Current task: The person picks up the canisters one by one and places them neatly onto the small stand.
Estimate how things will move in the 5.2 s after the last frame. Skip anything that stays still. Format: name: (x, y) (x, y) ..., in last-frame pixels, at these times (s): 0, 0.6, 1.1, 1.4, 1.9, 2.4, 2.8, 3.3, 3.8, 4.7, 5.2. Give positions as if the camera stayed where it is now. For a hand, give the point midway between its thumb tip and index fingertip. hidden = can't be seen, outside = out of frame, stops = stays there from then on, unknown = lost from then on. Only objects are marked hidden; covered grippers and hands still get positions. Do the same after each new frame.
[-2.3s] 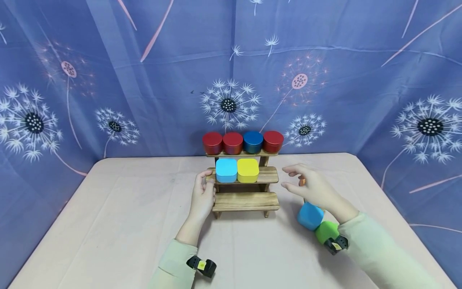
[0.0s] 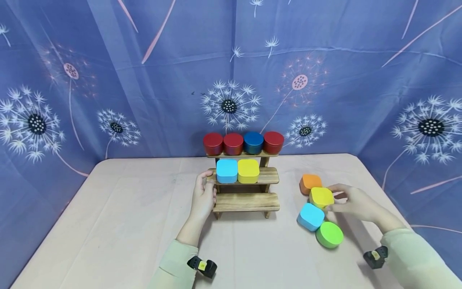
yellow square canister: (321, 198) (321, 188) (309, 181) (303, 178) (291, 175) (282, 174) (275, 172) (270, 172) stops
right hand: (328, 199) (328, 189) (317, 182) (310, 180) (300, 176) (289, 175) (283, 171) (277, 170) (277, 171) (302, 191) (311, 203)

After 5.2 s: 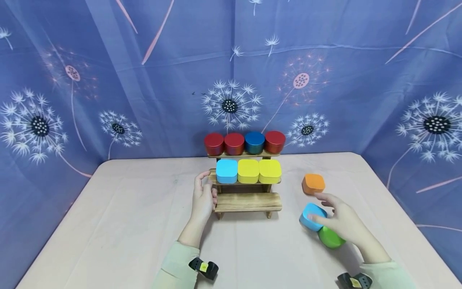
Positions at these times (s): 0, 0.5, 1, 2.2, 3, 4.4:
light blue square canister: (313, 217) (313, 216) (310, 214) (269, 207) (242, 207) (229, 201)
right hand: (313, 203) (313, 214) (310, 210) (271, 205) (244, 206) (239, 205)

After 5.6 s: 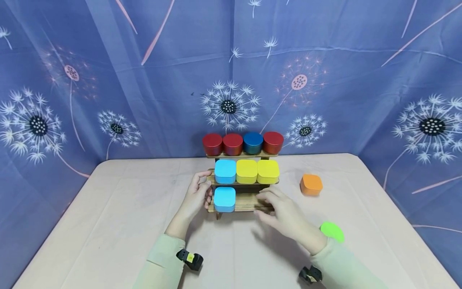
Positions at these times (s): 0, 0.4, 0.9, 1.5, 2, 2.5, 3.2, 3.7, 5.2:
green round canister: (332, 233) (332, 233) (332, 233) (326, 235) (319, 220) (319, 206) (324, 204) stops
orange square canister: (311, 185) (311, 185) (311, 185) (311, 185) (311, 185) (311, 185) (311, 185) (309, 185) (297, 188)
right hand: (258, 205) (276, 203) (301, 214) (320, 236) (316, 222) (315, 202) (313, 182) (312, 183) (299, 187)

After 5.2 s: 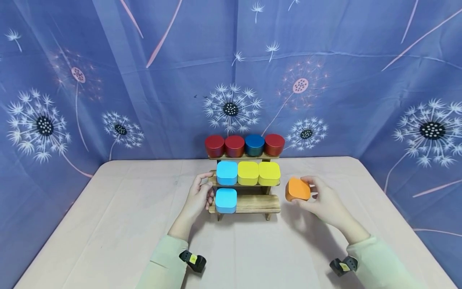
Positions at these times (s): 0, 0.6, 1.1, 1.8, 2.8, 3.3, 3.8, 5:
orange square canister: (297, 190) (286, 200) (278, 200) (270, 202) (255, 201) (246, 200) (247, 193) (247, 193)
three-tier wooden stand: (247, 189) (247, 189) (247, 189) (247, 189) (247, 189) (247, 189) (247, 188) (247, 180)
right hand: (300, 189) (288, 200) (284, 199) (278, 202) (266, 202) (257, 202) (267, 208) (277, 195)

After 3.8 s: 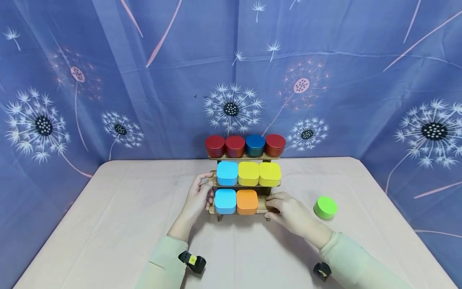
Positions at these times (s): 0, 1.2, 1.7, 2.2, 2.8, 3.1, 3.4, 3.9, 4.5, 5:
green round canister: (326, 208) (326, 208) (326, 208) (326, 208) (325, 207) (319, 203) (313, 200) (305, 195) (296, 193) (285, 195)
right hand: (268, 209) (278, 196) (310, 195) (329, 206) (327, 204) (323, 200) (317, 196) (309, 193) (299, 191) (288, 193)

